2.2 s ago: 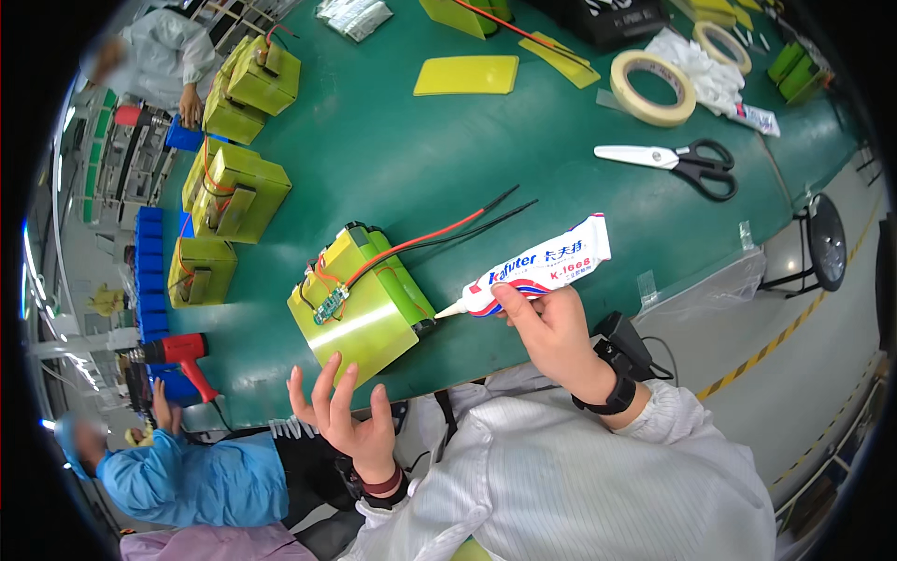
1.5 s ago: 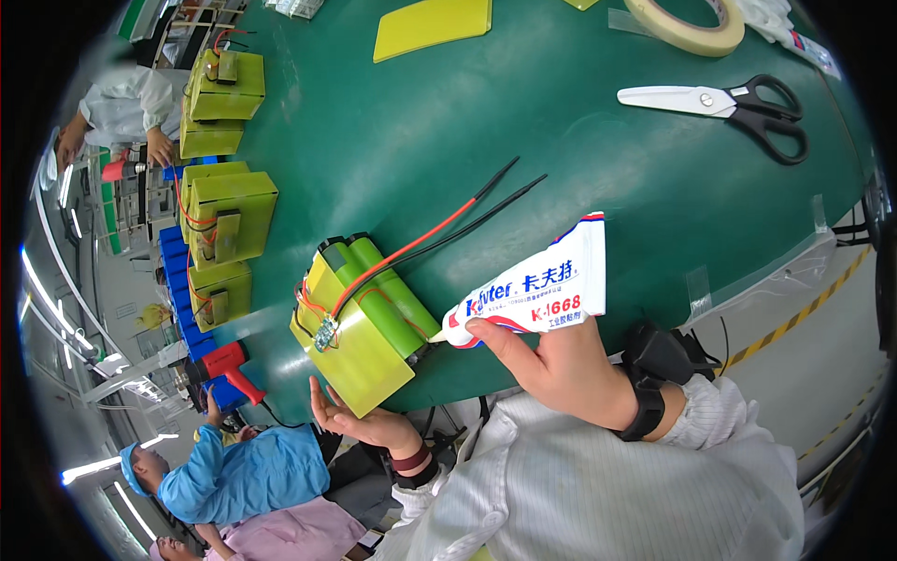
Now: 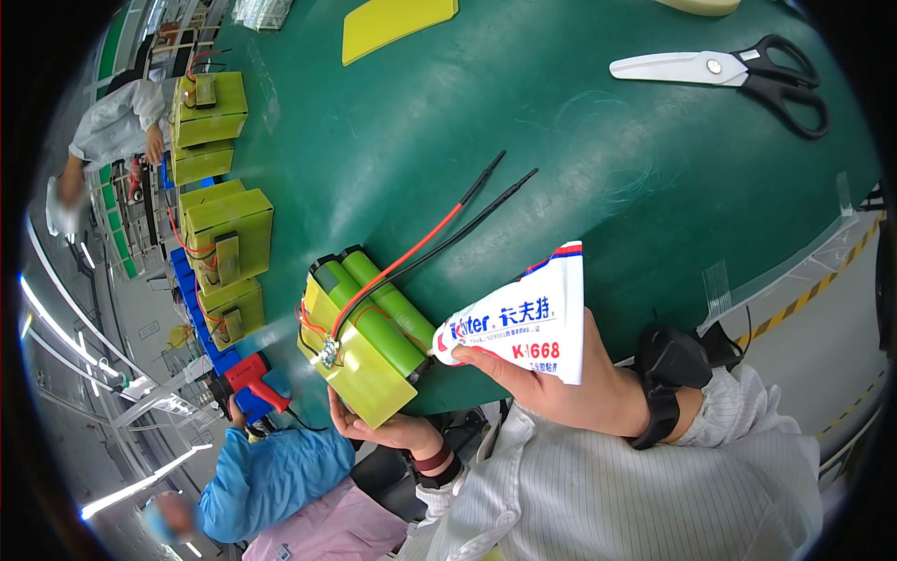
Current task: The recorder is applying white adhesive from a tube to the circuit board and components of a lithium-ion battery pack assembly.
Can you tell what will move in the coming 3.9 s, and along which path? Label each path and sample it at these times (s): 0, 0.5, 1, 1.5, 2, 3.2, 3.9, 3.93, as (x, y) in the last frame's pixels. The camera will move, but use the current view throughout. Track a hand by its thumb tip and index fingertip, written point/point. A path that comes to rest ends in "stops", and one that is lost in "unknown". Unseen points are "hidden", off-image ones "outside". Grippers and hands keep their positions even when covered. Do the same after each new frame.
white Kafuter adhesive tube: (513, 320) (526, 318) (524, 316) (524, 324) (526, 329) (633, 291) (286, 404) (293, 401)
left hand: (352, 428)/(332, 397) (352, 426)/(334, 396) (353, 428)/(332, 398) (353, 426)/(334, 397) (353, 427)/(334, 400) (360, 422)/(341, 397) (443, 400)/(431, 397) (447, 400)/(434, 398)
right hand: (480, 356)/(473, 336) (466, 364)/(467, 338) (467, 365)/(478, 341) (466, 368)/(465, 345) (466, 369)/(470, 345) (637, 301)/(584, 270) (310, 420)/(306, 407) (317, 418)/(313, 406)

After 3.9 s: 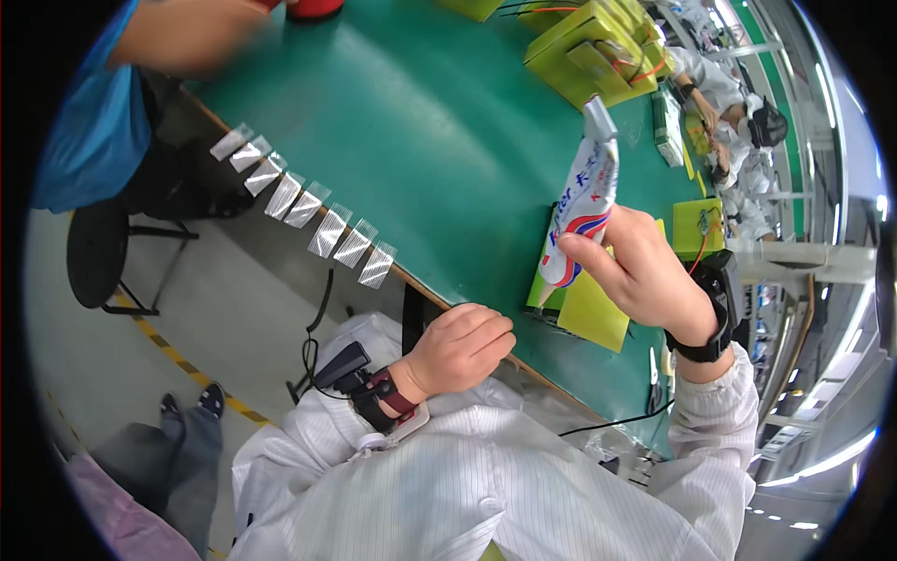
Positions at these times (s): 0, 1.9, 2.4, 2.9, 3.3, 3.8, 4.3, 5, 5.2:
white Kafuter adhesive tube: (583, 196) (554, 206) (555, 207) (651, 165) (743, 285) (666, 287) (664, 260) (694, 315) (686, 344)
green-cell battery pack with yellow board and wires: (589, 292) (589, 292) (589, 292) (589, 292) (589, 292) (579, 269) (574, 262) (617, 281) (613, 298)
left hand: (496, 346)/(506, 337) (511, 356)/(517, 351) (511, 358)/(519, 351) (511, 357)/(519, 351) (506, 350)/(521, 336) (545, 234)/(520, 228) (550, 220)/(528, 225) (580, 281)/(582, 238) (568, 315)/(576, 274)
right hand: (568, 241)/(576, 232) (547, 249)/(553, 244) (547, 252)/(554, 246) (645, 190)/(626, 196) (748, 288)/(734, 278) (671, 284)/(661, 279) (669, 258)/(659, 253) (699, 320)/(693, 306) (687, 347)/(680, 332)

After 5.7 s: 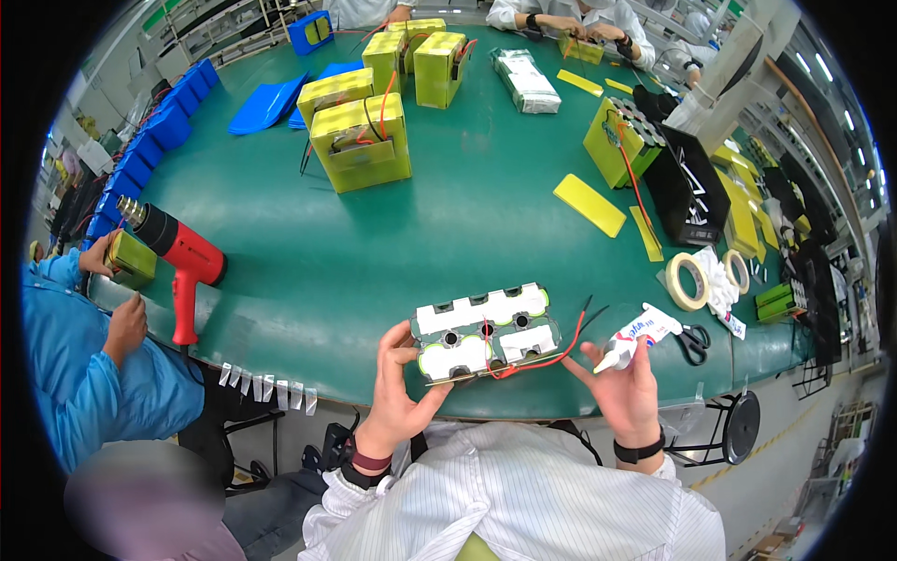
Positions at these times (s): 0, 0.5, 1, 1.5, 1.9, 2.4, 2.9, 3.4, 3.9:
white Kafuter adhesive tube: (638, 335) (648, 385) (605, 260) (596, 254) (594, 252) (594, 247) (593, 247) (595, 246) (588, 246)
left hand: (446, 380)/(421, 352) (451, 376)/(408, 310) (458, 374)/(414, 308) (460, 377)/(416, 310) unknown
right hand: (648, 340)/(619, 338) (629, 394)/(623, 357) (559, 279)/(549, 276) (550, 277)/(544, 274) (544, 277)/(540, 272) stops

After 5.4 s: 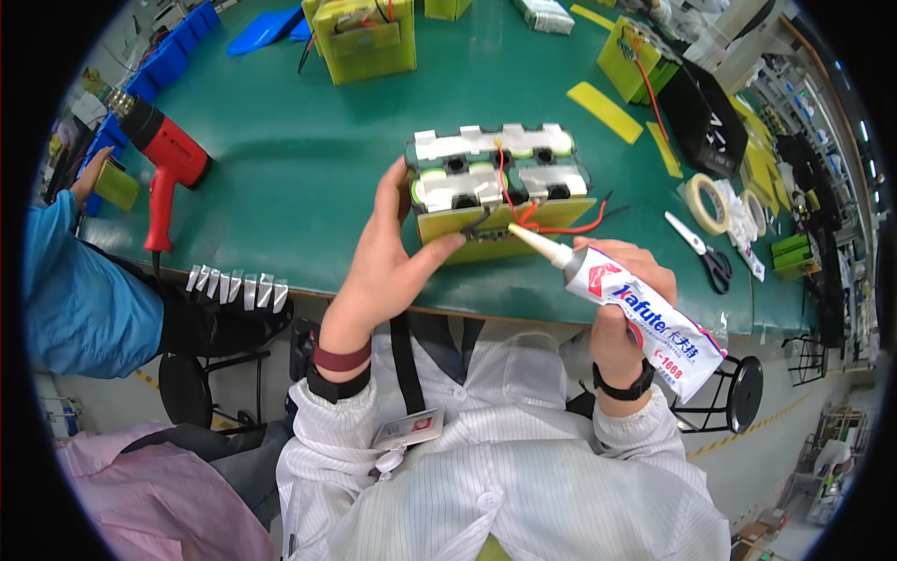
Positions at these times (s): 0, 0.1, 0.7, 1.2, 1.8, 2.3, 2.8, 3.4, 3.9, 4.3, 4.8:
white Kafuter adhesive tube: (639, 311) (632, 319) (618, 314) (617, 314) (616, 317) (614, 319) (612, 323) (675, 287) (646, 307) (637, 308) (641, 313)
green-cell battery pack with yellow board and wires: (500, 189) (501, 190) (499, 191) (499, 190) (496, 190) (494, 189) (493, 189) (492, 189) (476, 188) stops
right hand: (591, 312)/(617, 257) (585, 318)/(609, 261) (553, 298)/(591, 255) (543, 297)/(583, 256) (543, 296)/(585, 259) (536, 295)/(579, 257) (544, 299)/(584, 260) (683, 297)/(662, 253) (594, 290)/(624, 260) (569, 284)/(603, 254) (579, 285)/(615, 260)

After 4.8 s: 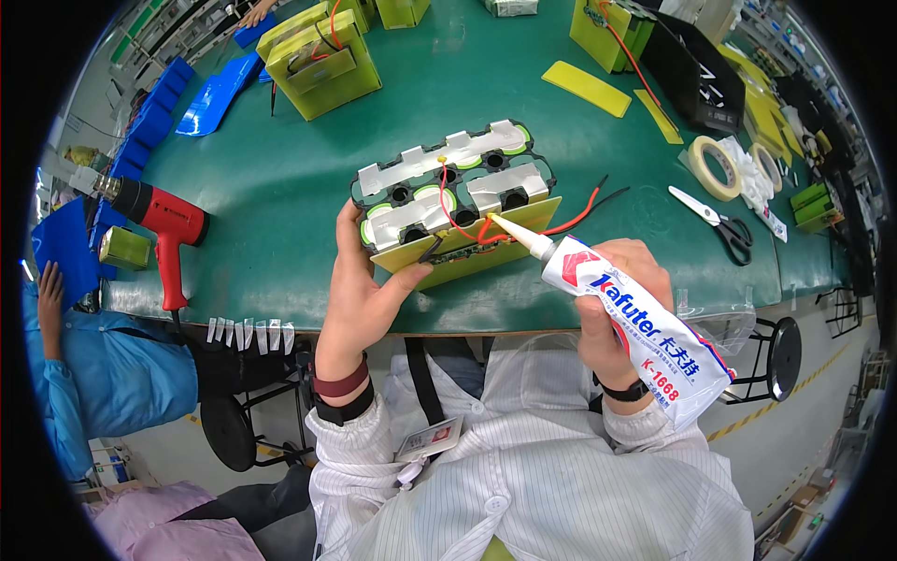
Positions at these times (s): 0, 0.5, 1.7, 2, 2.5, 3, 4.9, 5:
white Kafuter adhesive tube: (634, 320) (629, 327) (626, 331) (644, 319) (737, 191) (868, 245) (717, 226) (701, 234)
right hand: (560, 297)/(596, 264) (553, 301)/(599, 266) (549, 306)/(590, 269) (573, 301)/(612, 259) (770, 202)/(708, 169) (875, 276)/(850, 225) (719, 241)/(702, 177) (662, 245)/(661, 187)

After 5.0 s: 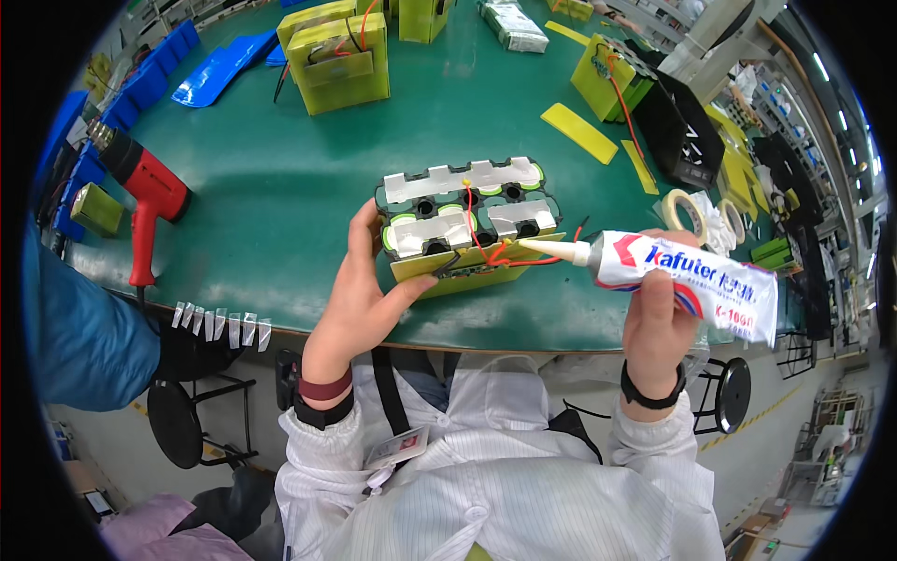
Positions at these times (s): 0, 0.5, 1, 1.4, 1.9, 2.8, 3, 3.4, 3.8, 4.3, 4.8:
white Kafuter adhesive tube: (678, 275) (649, 318) (648, 327) (648, 323) (644, 328) (652, 324) (666, 306) (713, 205) (669, 240) (665, 243) (667, 252)
right hand: (647, 281)/(649, 234) (592, 307)/(616, 273) (583, 316)/(614, 275) (581, 312)/(613, 273) (575, 317)/(610, 277) (589, 308)/(614, 275) (619, 297)/(631, 264) (749, 225)/(707, 201) (624, 233)/(625, 224) (617, 237)/(618, 225) (608, 247)/(610, 234)

